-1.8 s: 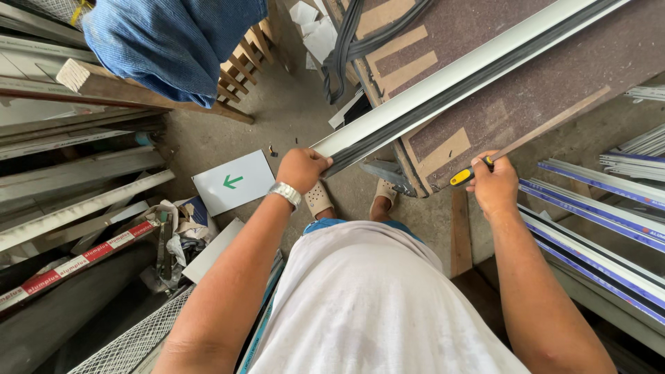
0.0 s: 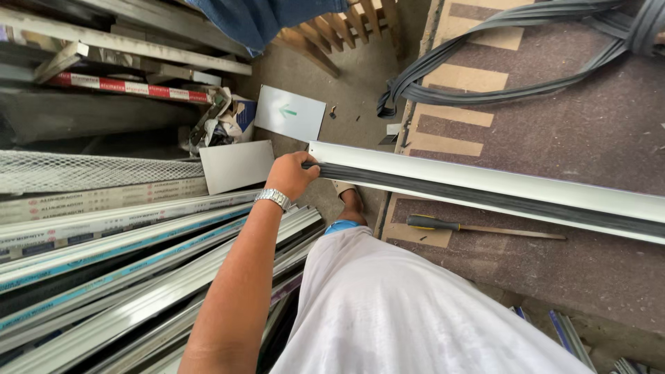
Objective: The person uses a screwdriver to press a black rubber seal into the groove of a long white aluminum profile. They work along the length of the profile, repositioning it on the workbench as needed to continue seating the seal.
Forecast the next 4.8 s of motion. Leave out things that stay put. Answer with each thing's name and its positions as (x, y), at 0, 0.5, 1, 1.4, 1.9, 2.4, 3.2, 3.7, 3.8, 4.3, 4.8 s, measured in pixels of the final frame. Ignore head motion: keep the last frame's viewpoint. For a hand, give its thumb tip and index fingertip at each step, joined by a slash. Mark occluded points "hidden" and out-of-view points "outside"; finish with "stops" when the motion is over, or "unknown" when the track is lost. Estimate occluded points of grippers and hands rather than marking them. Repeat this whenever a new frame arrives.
long white aluminum profile with black rubber seal: (499, 194) (501, 187) (475, 180) (467, 187) (456, 175) (457, 179) (459, 182) (465, 184) (464, 185) (528, 210) (528, 210)
green-handled tin snips with string: hidden hidden hidden (337, 218) (319, 207) (319, 202) (318, 203) (320, 199) (320, 202) (342, 230) (380, 277)
small black rubber offcut: hidden hidden hidden hidden hidden hidden hidden (310, 147) (310, 149) (290, 154) (358, 84)
left hand: (317, 170)/(312, 165) (321, 171)/(316, 166) (320, 163)/(316, 161) (316, 156)/(315, 152) (315, 151)/(315, 148) (315, 152)/(315, 150) (316, 153)/(318, 151) (316, 154)/(320, 152) (316, 155)/(320, 152) (294, 162)/(297, 162) (331, 120)/(333, 81)

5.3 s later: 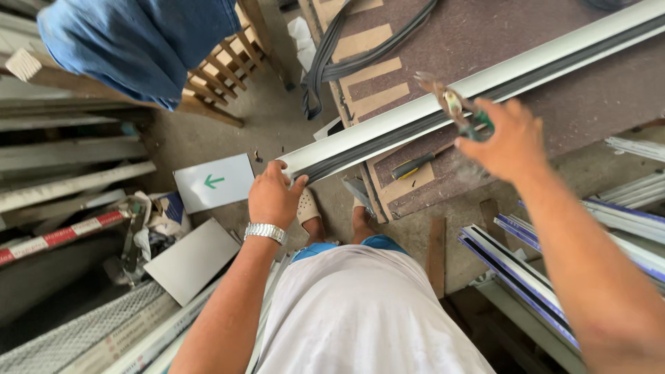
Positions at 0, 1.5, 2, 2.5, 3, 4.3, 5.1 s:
long white aluminum profile with black rubber seal: (478, 102) (438, 112) (433, 118) (426, 118) (427, 110) (438, 130) (436, 119)
screwdriver-like file with black and yellow handle: (442, 152) (458, 178) (502, 163) (481, 155) (468, 160) (444, 184) (429, 187)
green-handled tin snips with string: (459, 111) (451, 36) (451, 36) (451, 36) (451, 36) hidden hidden
left hand: (306, 180)/(286, 170) (294, 191)/(280, 190) (303, 193)/(293, 198) (308, 191)/(292, 192) (306, 185)/(296, 191) (320, 180)/(298, 169) (320, 179)/(304, 171)
right hand: (461, 148)/(479, 107) (472, 193)/(457, 168) (489, 177)/(470, 169) (438, 167)/(437, 166) (427, 166)/(424, 158) (374, 176)/(378, 164) (371, 174)/(375, 163)

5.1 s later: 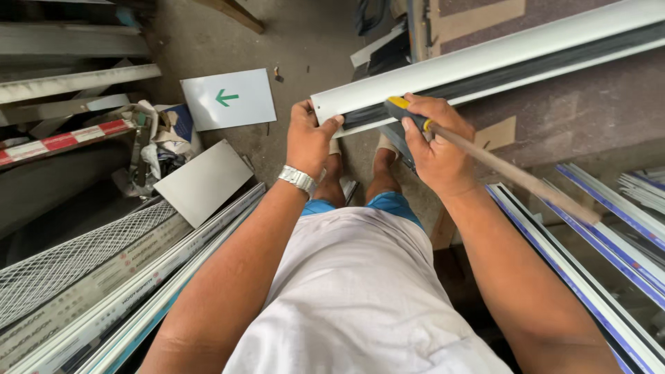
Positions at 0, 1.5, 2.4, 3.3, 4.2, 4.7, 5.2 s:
long white aluminum profile with black rubber seal: (504, 64) (511, 83) (515, 66) (516, 73) (527, 57) (606, 60) (654, 25)
screwdriver-like file with black and yellow handle: (473, 151) (483, 166) (484, 172) (457, 165) (470, 157) (584, 202) (558, 281)
left hand: (342, 119)/(324, 106) (356, 120)/(338, 113) (339, 117)/(346, 111) (336, 111)/(345, 121) (335, 113)/(342, 110) (375, 125)/(356, 108) (324, 156)/(341, 132)
right hand: (418, 125)/(428, 112) (400, 130)/(408, 118) (389, 131)/(398, 116) (376, 132)/(386, 118) (376, 124)/(384, 109) (500, 197)/(506, 189) (544, 297)/(546, 296)

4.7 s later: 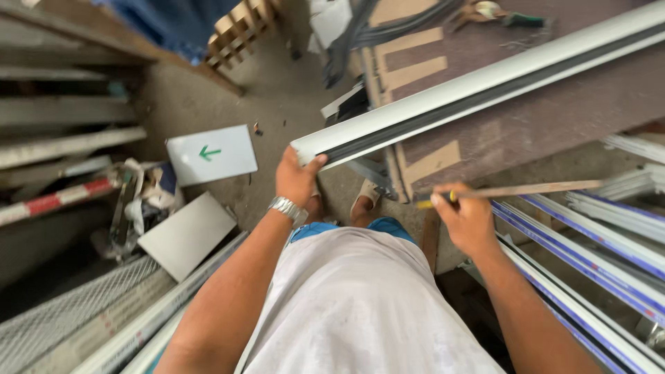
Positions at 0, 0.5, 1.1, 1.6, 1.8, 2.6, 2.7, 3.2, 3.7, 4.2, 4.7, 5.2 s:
long white aluminum profile with black rubber seal: (488, 89) (515, 63) (525, 29) (578, 21) (619, 10) outside outside outside outside outside outside outside
screwdriver-like file with black and yellow handle: (497, 192) (522, 281) (557, 223) (598, 227) (660, 209) outside outside outside outside outside outside outside
left hand: (324, 156)/(308, 145) (286, 188)/(298, 166) (454, 123)/(450, 89) (584, 57)/(600, 15) (641, 40)/outside outside outside outside outside outside outside outside
right hand: (435, 200)/(440, 193) (515, 299)/(517, 298) (553, 241)/(553, 241) (592, 246)/(588, 248) (646, 225)/(642, 229) outside outside outside outside outside outside outside

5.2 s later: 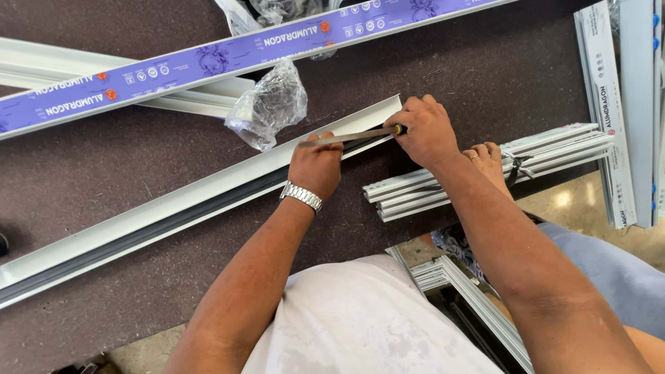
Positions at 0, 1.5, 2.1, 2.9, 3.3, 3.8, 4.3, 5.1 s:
long white aluminum profile with black rubber seal: (199, 201) (207, 202) (214, 193) (217, 190) (214, 194) (209, 196) (214, 192) (207, 195)
screwdriver-like file with black and yellow handle: (359, 136) (470, 129) (485, 136) (462, 144) (487, 150) (458, 154) (458, 147) (472, 161)
left hand: (333, 151)/(337, 153) (272, 118)/(252, 106) (267, 161)/(249, 137) (273, 169)/(256, 145) stops
right hand: (397, 132)/(390, 124) (421, 126)/(425, 121) (425, 123)/(428, 114) (418, 127)/(423, 119) (422, 124)/(426, 118) (407, 129)/(411, 119) (409, 132)/(411, 118) (399, 130)/(402, 119)

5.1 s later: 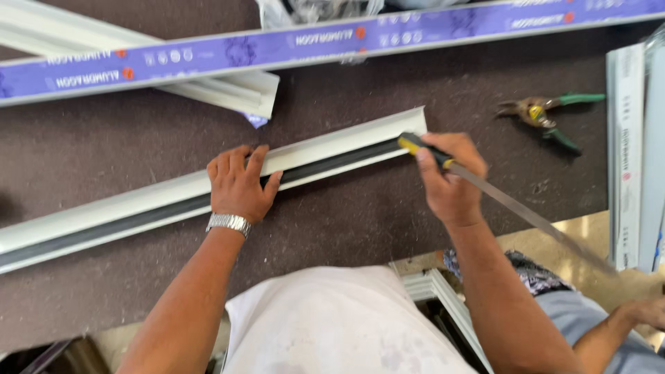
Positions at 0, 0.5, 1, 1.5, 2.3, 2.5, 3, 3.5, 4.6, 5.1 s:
screwdriver-like file with black and yellow handle: (483, 186) (444, 187) (424, 197) (430, 208) (426, 214) (409, 216) (409, 205) (410, 207) (413, 207) (404, 213)
left hand: (277, 172)/(262, 146) (277, 172)/(263, 146) (277, 171)/(262, 147) (277, 172)/(262, 147) (278, 172)/(262, 145) (279, 171)/(264, 145) (288, 176)/(264, 141) (300, 182)/(270, 138) stops
right hand: (413, 147)/(417, 136) (398, 155)/(404, 140) (392, 158)/(397, 144) (395, 162)/(403, 141) (398, 178)/(400, 159) (393, 181)/(394, 160) (385, 177)/(385, 156) (382, 174)/(384, 150) (385, 173)/(386, 150) (373, 176)/(375, 154)

